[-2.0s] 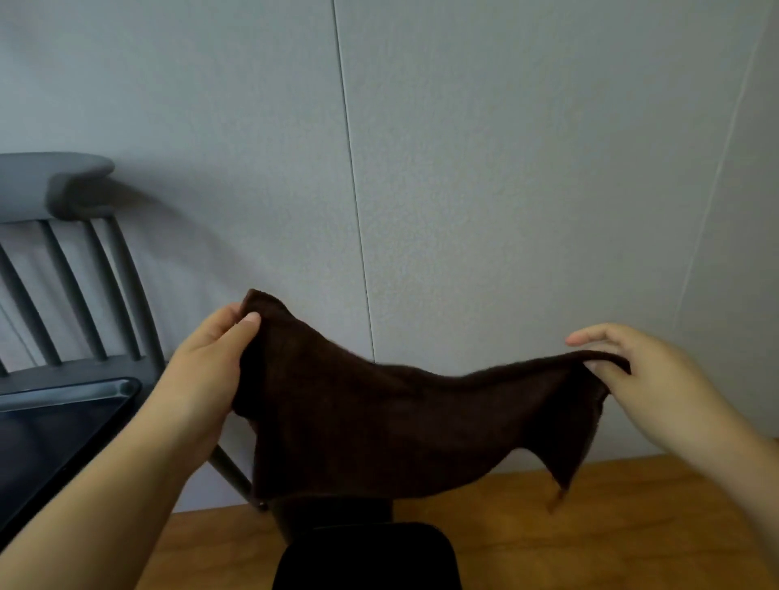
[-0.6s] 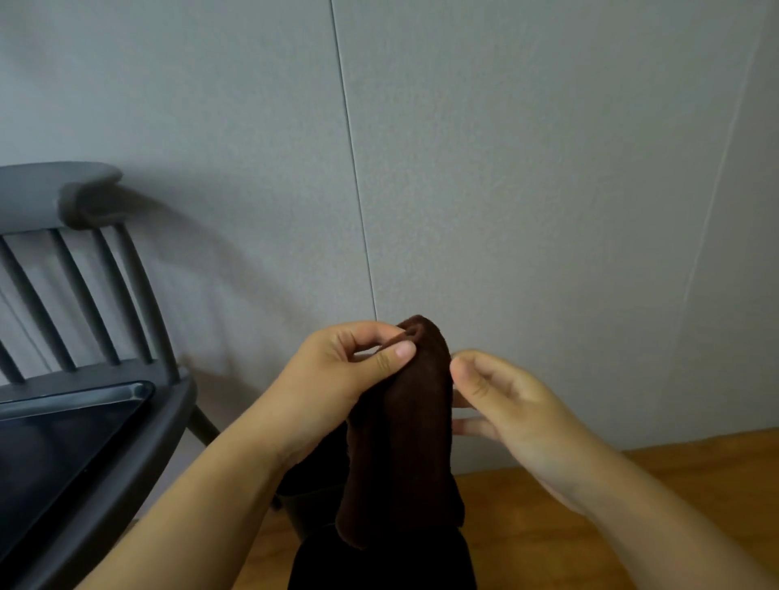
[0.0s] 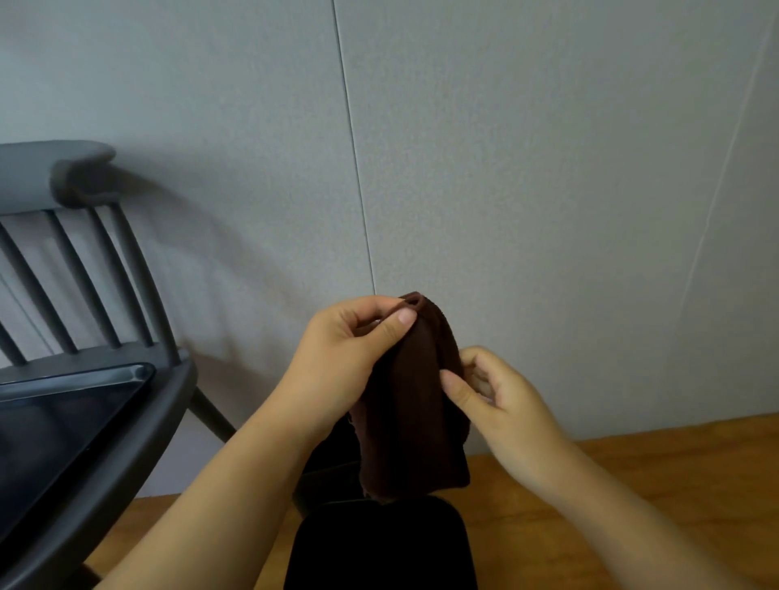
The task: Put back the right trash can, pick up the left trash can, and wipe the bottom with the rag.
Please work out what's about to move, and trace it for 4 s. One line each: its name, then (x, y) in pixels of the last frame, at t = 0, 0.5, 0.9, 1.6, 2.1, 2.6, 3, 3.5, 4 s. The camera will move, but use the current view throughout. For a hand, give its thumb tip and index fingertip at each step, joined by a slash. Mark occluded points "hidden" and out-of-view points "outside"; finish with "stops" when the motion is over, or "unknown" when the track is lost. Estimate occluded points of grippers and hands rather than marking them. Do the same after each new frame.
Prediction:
brown rag: (411, 404) (399, 419) (395, 407) (391, 406) (376, 416) (392, 406) (400, 429) (419, 463) (431, 442)
left hand: (406, 315)/(423, 317) (376, 326)/(391, 323) (328, 340)/(344, 340) (312, 341)/(333, 340) (297, 343)/(318, 345) (295, 347)/(318, 342) (312, 369)/(308, 339) (407, 386)/(402, 366) (392, 390)/(390, 348)
right hand: (440, 376)/(432, 375) (451, 413)/(460, 420) (475, 345)/(484, 349) (464, 361)/(465, 361) (483, 400)/(471, 423) (479, 366)/(504, 364) (483, 371)/(476, 366) (411, 381)/(417, 381) (451, 407)/(434, 411)

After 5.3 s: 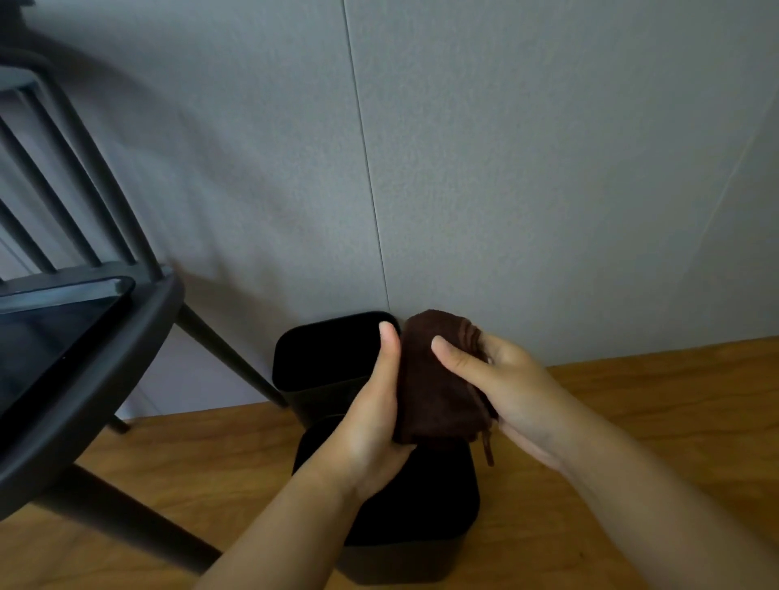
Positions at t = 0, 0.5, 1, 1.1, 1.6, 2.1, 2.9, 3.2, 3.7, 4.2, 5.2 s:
brown rag: (438, 380) (429, 382) (512, 415) (509, 440) (517, 438) (559, 452) (385, 488) (460, 465) (483, 464) (382, 471) (479, 469)
black trash can: (396, 501) (396, 501) (396, 501) (396, 501) (396, 501) (400, 494) (425, 517) (417, 513) (424, 511) (442, 520) (425, 517)
left hand: (398, 329)/(455, 347) (434, 367)/(442, 339) (465, 441)/(456, 443) (460, 419)/(454, 410) (476, 416)/(456, 410) (441, 446)/(427, 478) (346, 471)/(375, 489) (346, 468)/(374, 492) (354, 469)/(383, 489) (373, 511)/(391, 488) (365, 484)/(383, 485)
right hand: (434, 343)/(417, 334) (431, 356)/(417, 350) (512, 380)/(494, 381) (505, 404)/(492, 403) (503, 399)/(498, 391) (544, 403)/(535, 407) (373, 502)/(370, 447) (455, 488)/(451, 441) (475, 475)/(472, 432) (385, 487)/(369, 442) (474, 479)/(469, 439)

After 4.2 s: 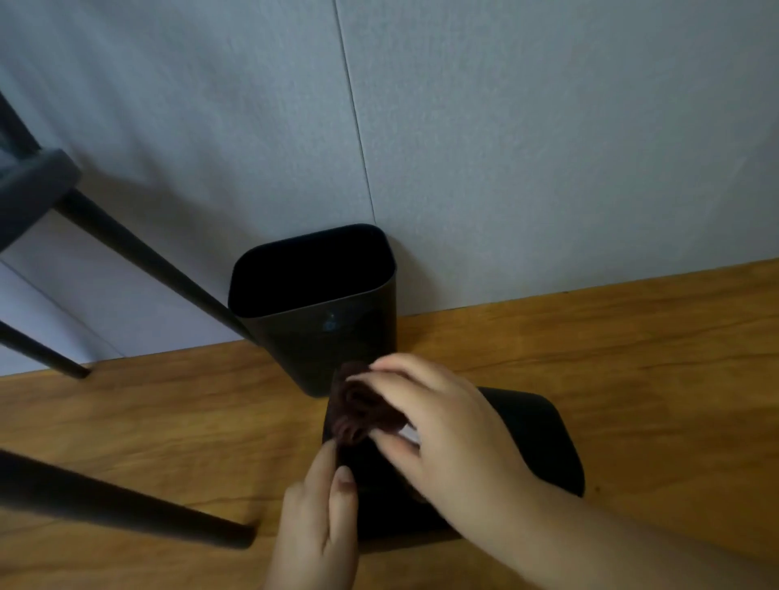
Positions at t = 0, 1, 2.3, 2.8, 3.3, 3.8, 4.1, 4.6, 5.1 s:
brown rag: (363, 408) (491, 402) (481, 405) (436, 417) (443, 433) (443, 448) (418, 497) (475, 387) (517, 401)
black trash can: (444, 468) (421, 465) (393, 468) (375, 469) (378, 467) (387, 472) (395, 464) (391, 472) (394, 472)
left hand: (350, 460)/(376, 429) (340, 424)/(366, 425) (316, 393)/(352, 421) (302, 395)/(335, 441) (296, 396)/(325, 443) (295, 389)/(325, 431) (299, 386)/(327, 431) (297, 395)/(327, 438) (301, 395)/(328, 443)
right hand: (367, 428)/(344, 371) (484, 414)/(477, 367) (470, 412)/(478, 363) (432, 432)/(422, 373) (433, 457)/(426, 400) (438, 472)/(424, 417) (432, 528)/(392, 473) (466, 383)/(471, 344) (507, 402)/(515, 363)

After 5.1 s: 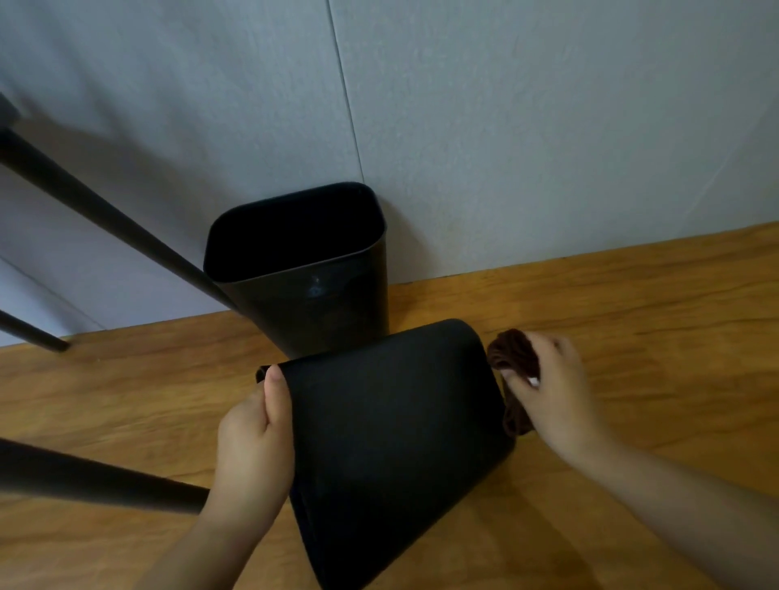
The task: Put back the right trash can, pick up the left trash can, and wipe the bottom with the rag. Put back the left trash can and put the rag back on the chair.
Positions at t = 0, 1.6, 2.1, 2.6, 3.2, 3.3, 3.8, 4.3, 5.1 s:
brown rag: (512, 367) hidden hidden hidden (661, 327) (659, 328) (632, 322) (548, 277) (282, 243)
black trash can: (382, 440) hidden hidden hidden (510, 238) (507, 238) (486, 229) (472, 159) (472, 159)

